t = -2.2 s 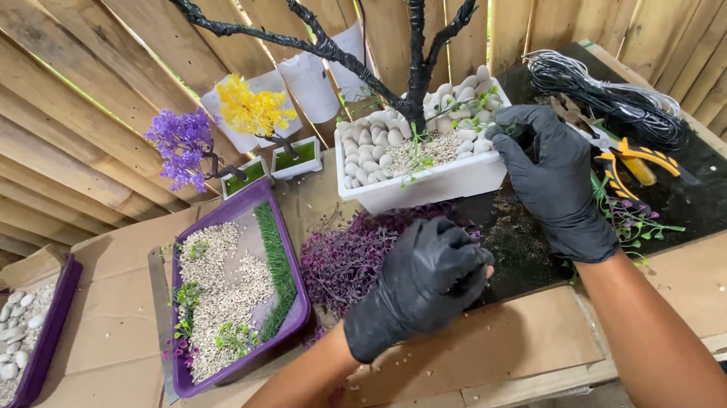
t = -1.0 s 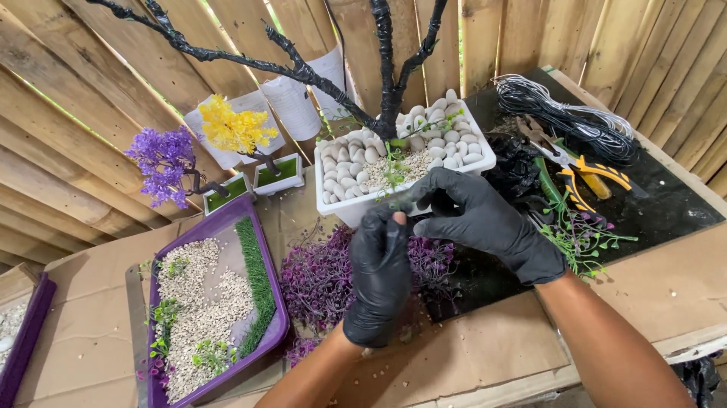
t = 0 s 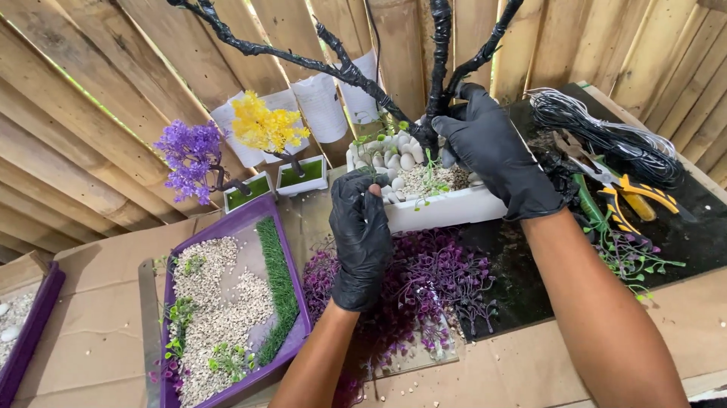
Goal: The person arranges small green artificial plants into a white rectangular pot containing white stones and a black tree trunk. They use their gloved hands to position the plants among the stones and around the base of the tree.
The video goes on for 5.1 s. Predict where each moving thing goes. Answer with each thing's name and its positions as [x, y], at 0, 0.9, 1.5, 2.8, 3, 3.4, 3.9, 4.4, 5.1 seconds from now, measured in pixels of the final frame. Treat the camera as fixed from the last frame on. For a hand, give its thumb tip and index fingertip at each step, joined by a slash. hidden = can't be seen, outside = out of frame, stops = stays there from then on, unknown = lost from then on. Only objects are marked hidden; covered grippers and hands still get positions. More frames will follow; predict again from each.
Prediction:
green artificial plant sprig: [383, 141] [409, 145] [527, 239] hidden hidden hidden [554, 112] [495, 271] [530, 262]
orange and black needle-nose pliers: [615, 184] [615, 184] [615, 184] [615, 184] [615, 184] [615, 184] [615, 184] [615, 184] [593, 183]
left hand: [371, 180]/[379, 182] [380, 187]/[382, 188] [473, 246]/[470, 247] [599, 218]/[595, 192] [583, 235]/[576, 216] [530, 308]/[532, 264] [506, 300]/[505, 276] [494, 298]/[489, 272] [497, 297]/[512, 279]
right hand: [434, 112]/[440, 96] [434, 123]/[452, 89] [624, 47]/[610, 70] unknown

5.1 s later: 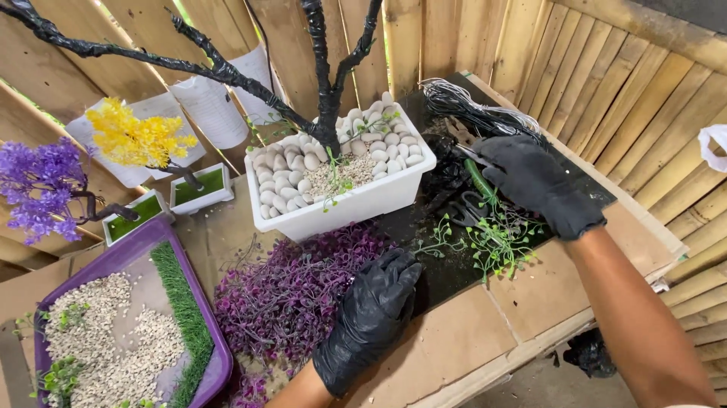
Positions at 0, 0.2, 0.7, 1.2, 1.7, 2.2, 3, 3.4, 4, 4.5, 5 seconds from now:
orange and black needle-nose pliers: [483, 161] [491, 181] [492, 175] stops
left hand: [411, 280]/[422, 260] [408, 275]/[420, 264] [416, 282]/[422, 258] [419, 288]/[418, 257] [418, 292]/[419, 261] [418, 291]/[421, 260] [419, 287]/[424, 258] [418, 285]/[422, 259] [418, 294]/[419, 267] [417, 303]/[415, 268] [416, 308]/[416, 275]
right hand: [484, 171]/[473, 145] [486, 163]/[470, 151] [501, 121]/[506, 114] [497, 126]/[492, 126] [498, 142]/[479, 139] [482, 143]/[488, 137] [514, 136]/[511, 143] [510, 152]/[520, 153] [501, 122]/[499, 129] [488, 118]/[490, 118] [482, 120]/[485, 121]

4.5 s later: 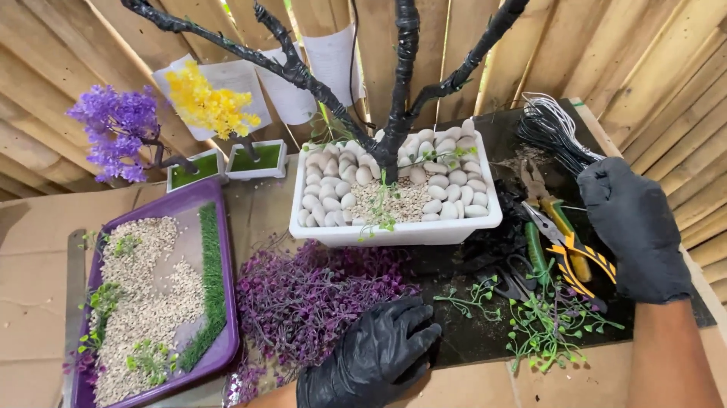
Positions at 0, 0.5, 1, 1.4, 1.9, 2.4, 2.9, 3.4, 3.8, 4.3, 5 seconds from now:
thin black wire piece: [574, 209] hidden hidden hidden hidden hidden hidden [569, 200] [574, 206] [551, 110] [402, 136]
left hand: [427, 361]/[437, 324] [425, 362]/[437, 328] [427, 364]/[441, 326] [425, 355]/[443, 326] [429, 360]/[449, 322] [434, 369]/[448, 326] [382, 340]/[381, 299] [352, 165]/[347, 171] [375, 157]/[373, 155] [360, 157]/[359, 164] [360, 157]/[358, 151]
right hand: [586, 176]/[589, 174] [577, 175]/[580, 174] [567, 180]/[572, 179] [571, 179]/[571, 176] [577, 172]/[581, 171] [566, 179]/[576, 178] [574, 177]/[584, 176] [584, 169]/[588, 159] [598, 164]/[594, 154] [582, 119]/[579, 114] [429, 133]/[412, 120]

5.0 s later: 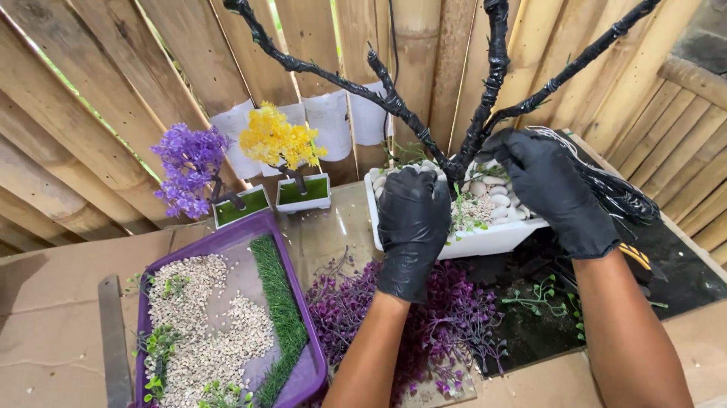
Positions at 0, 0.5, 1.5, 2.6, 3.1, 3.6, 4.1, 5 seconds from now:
thin black wire piece: [475, 159] [473, 161] [470, 165] [474, 164] [474, 166] [474, 177] [471, 172] hidden
left hand: [439, 178]/[432, 175] [438, 185]/[429, 172] [444, 181]/[437, 183] [444, 180]/[438, 179] [445, 177]/[436, 173] [456, 179]/[438, 175] [453, 176]/[439, 176] [442, 182]/[439, 182]
right hand: [501, 154]/[484, 145] [489, 160]/[488, 154] [489, 160]/[485, 134] [490, 162]/[493, 158] [488, 165]/[494, 159] [483, 175]/[494, 170] [477, 176]/[492, 173] [467, 190]/[480, 182]

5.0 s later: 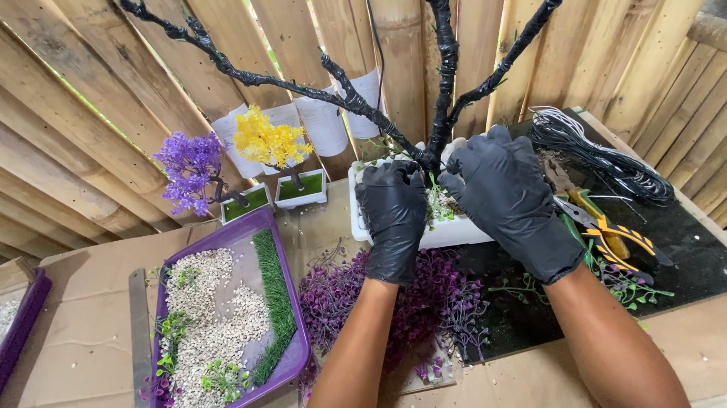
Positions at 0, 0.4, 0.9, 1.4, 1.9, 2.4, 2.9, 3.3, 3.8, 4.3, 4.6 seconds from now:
left hand: [418, 172]/[415, 172] [418, 173]/[414, 169] [419, 174]/[418, 166] [421, 176]/[420, 167] [422, 180]/[419, 169] [432, 182]/[424, 164] [427, 173]/[426, 158] [420, 169]/[421, 160] stops
right hand: [441, 179]/[453, 170] [438, 178]/[448, 169] [446, 171]/[450, 169] [440, 171]/[444, 169] [431, 168]/[440, 169] [442, 165]/[450, 156] [433, 164]/[445, 159] [435, 163]/[444, 163] [438, 162]/[443, 164] [440, 164]/[453, 158] [439, 160]/[449, 156]

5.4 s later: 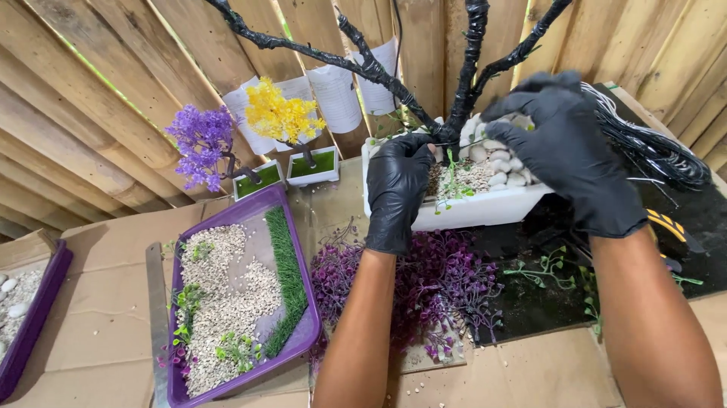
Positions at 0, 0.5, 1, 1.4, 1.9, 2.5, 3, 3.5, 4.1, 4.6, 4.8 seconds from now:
green and yellow handled pliers: [590, 174] [590, 174] [590, 174] [582, 172] [640, 109] [562, 194] [541, 216] stops
thin black wire piece: [457, 146] [454, 146] [448, 148] [445, 146] stops
right hand: [487, 127]/[488, 116] [657, 196]/[640, 185] [621, 205]/[617, 189] [625, 188]/[623, 190] [681, 140]/[690, 134] [612, 202]/[605, 197] [510, 147]/[520, 122] [457, 140]/[468, 127] [451, 146]/[454, 142] stops

